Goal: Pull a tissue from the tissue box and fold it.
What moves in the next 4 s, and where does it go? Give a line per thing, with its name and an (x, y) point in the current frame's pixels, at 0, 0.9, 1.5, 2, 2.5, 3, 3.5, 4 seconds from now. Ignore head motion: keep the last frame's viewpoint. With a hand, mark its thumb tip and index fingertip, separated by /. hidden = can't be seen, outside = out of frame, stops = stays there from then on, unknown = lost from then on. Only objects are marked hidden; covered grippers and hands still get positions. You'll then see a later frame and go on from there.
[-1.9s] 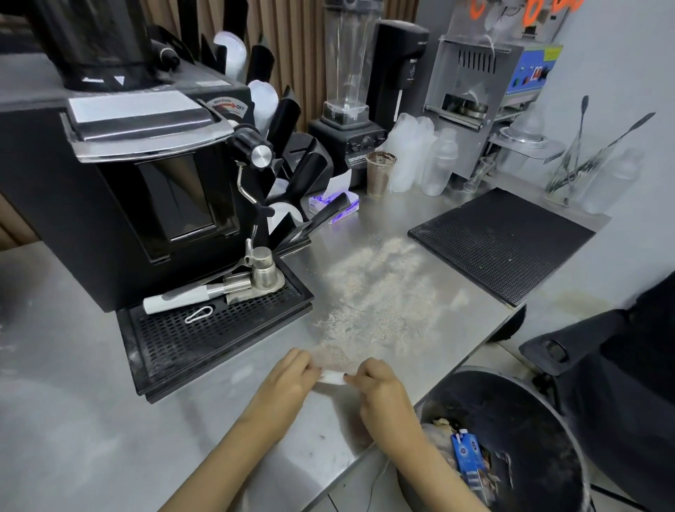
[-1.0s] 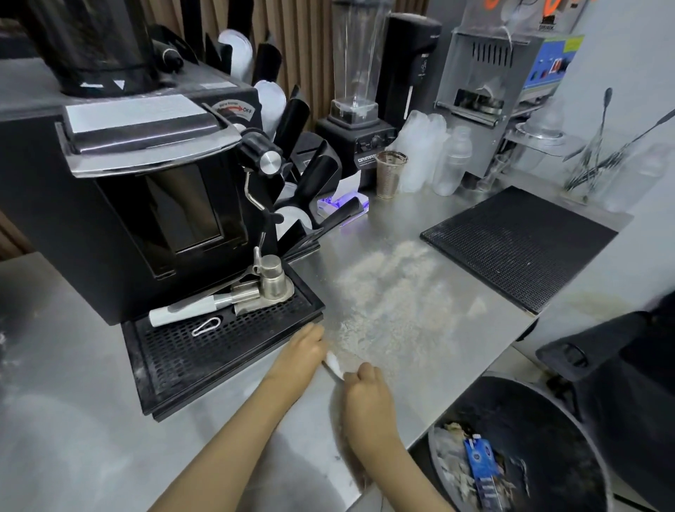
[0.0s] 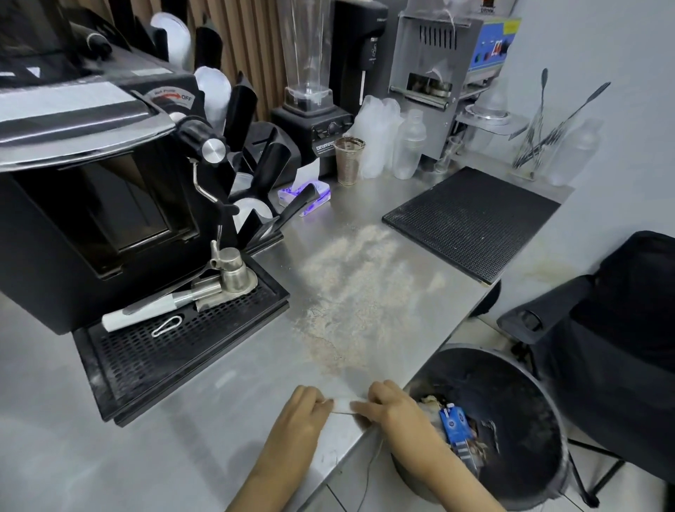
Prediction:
folded white tissue: (342, 408) (354, 398) (351, 377) (349, 360) (310, 359) (329, 379) (349, 318) (350, 325)
right hand: (365, 434)/(358, 430) (358, 393)/(373, 398) unknown

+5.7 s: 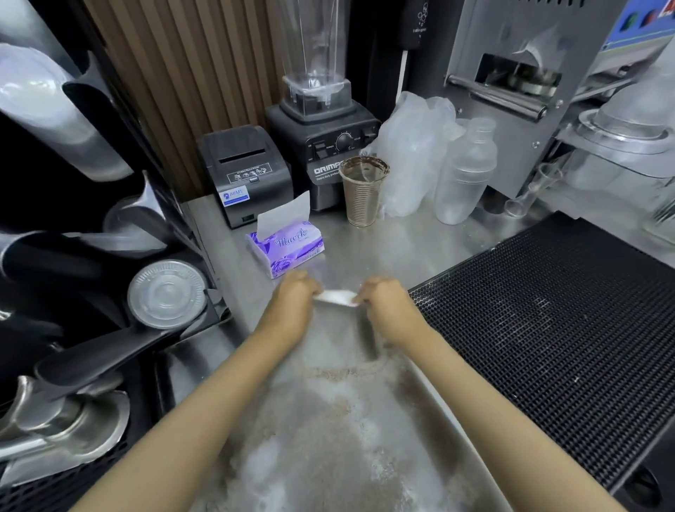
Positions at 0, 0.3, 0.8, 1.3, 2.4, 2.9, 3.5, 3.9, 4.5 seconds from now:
folded white tissue: (337, 298) (339, 291) (341, 290) (371, 329) (318, 292) (304, 388) (293, 395) (239, 336) (241, 347)
left hand: (301, 296)/(315, 293) (317, 290)/(318, 299) (309, 291)/(321, 291) (343, 336)/(348, 339) (286, 290)/(300, 291) (269, 380)/(287, 378) (267, 405)/(268, 410) (215, 335)/(216, 343) (207, 354)/(220, 356)
right hand: (374, 308)/(358, 305) (370, 292)/(359, 286) (374, 293)/(367, 293) (401, 329)/(395, 330) (350, 288)/(328, 280) (349, 388)/(326, 390) (329, 397)/(306, 392) (266, 329)/(269, 327) (275, 326)/(257, 326)

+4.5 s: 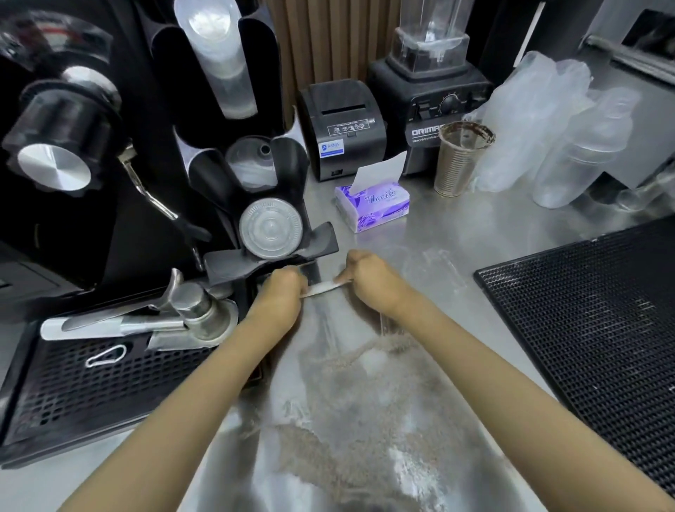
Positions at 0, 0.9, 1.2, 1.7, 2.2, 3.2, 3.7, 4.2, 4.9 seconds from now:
folded white tissue: (325, 287) (413, 246) (423, 263) (414, 288) (395, 367) (330, 334) (315, 383) (292, 426) (291, 450)
left hand: (297, 287)/(308, 290) (381, 238)/(395, 236) (408, 265)/(401, 270) (393, 284)/(397, 291) (371, 358)/(362, 371) (296, 341)/(308, 341) (296, 390)/(306, 399) (256, 435)/(272, 426) (231, 492)/(262, 463)
right hand: (357, 274)/(339, 272) (444, 248)/(428, 246) (454, 265)/(440, 269) (440, 285)/(429, 285) (426, 373)/(416, 384) (362, 328)/(352, 325) (340, 372)/(323, 381) (317, 416)/(316, 428) (329, 438)/(316, 446)

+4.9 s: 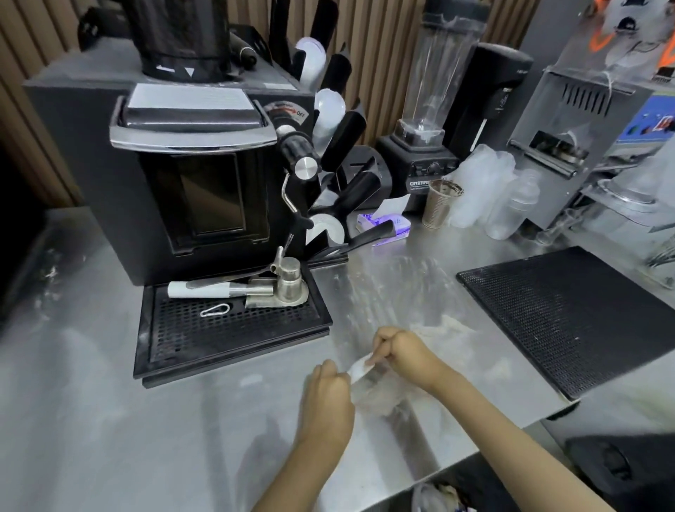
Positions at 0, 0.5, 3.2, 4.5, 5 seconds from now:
folded white tissue: (360, 368) (375, 388) (427, 360) (432, 354) (441, 314)
left hand: (326, 390)/(340, 378) (398, 493)/(396, 455) (403, 364)/(418, 363) (411, 364)/(423, 363) (418, 308)/(425, 312)
right hand: (382, 363)/(374, 368) (388, 383)/(398, 377) (454, 344)/(441, 348) (457, 352)/(445, 359) (462, 324)/(453, 315)

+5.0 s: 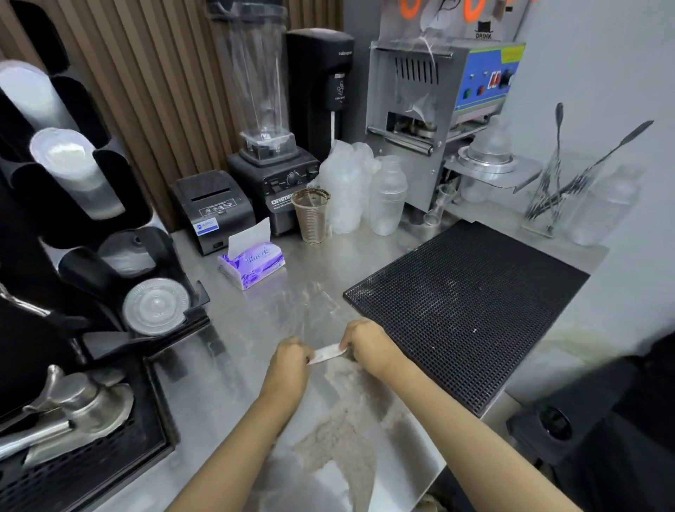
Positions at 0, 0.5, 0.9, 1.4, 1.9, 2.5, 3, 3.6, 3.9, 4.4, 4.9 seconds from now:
folded white tissue: (328, 354) (343, 399) (356, 389) (291, 397) (323, 420) (367, 431) (393, 439) (377, 428) (281, 476) (330, 500) (368, 449)
left hand: (296, 358)/(309, 359) (310, 413)/(324, 413) (325, 385)/(338, 384) (246, 413)/(267, 408) (283, 459)/(301, 451) (325, 450)/(342, 441) (355, 434)/(364, 430) (335, 431)/(352, 428) outside/(265, 508) outside (378, 478)/(401, 490)
right hand: (354, 357)/(343, 349) (381, 391)/(357, 388) (390, 390)/(374, 390) (328, 382)/(309, 382) (354, 402)/(340, 405) (405, 413)/(387, 421) (431, 429)/(416, 436) (410, 416)/(394, 414) (316, 438)/(297, 444) (337, 467)/(341, 465) (371, 429)/(367, 434)

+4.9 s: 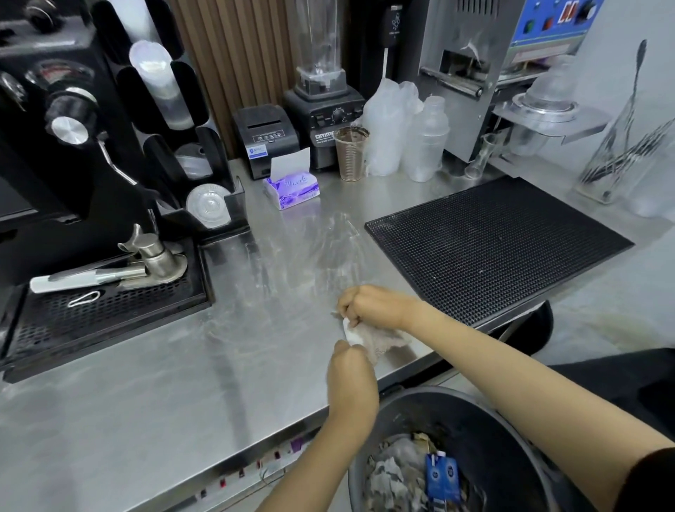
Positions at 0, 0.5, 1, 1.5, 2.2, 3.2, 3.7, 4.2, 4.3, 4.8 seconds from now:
folded white tissue: (351, 333) (321, 323) (346, 337) (437, 373) (389, 332) (462, 394) (362, 289) (395, 338) (408, 355) (503, 393)
left hand: (355, 355)/(370, 363) (300, 340)/(315, 338) (335, 361)/(342, 359) (413, 397)/(422, 389) (375, 335)/(371, 349) (436, 389)/(441, 386) (338, 301)/(347, 299) (369, 369)/(380, 355) (382, 370)/(392, 366) (454, 373)/(473, 380)
right hand: (358, 321)/(353, 323) (340, 309)/(338, 312) (370, 320)/(374, 328) (470, 349)/(445, 357) (411, 322)/(406, 326) (481, 401)/(480, 391) (388, 287)/(382, 290) (424, 327)/(408, 325) (445, 353)/(424, 354) (509, 398)/(510, 373)

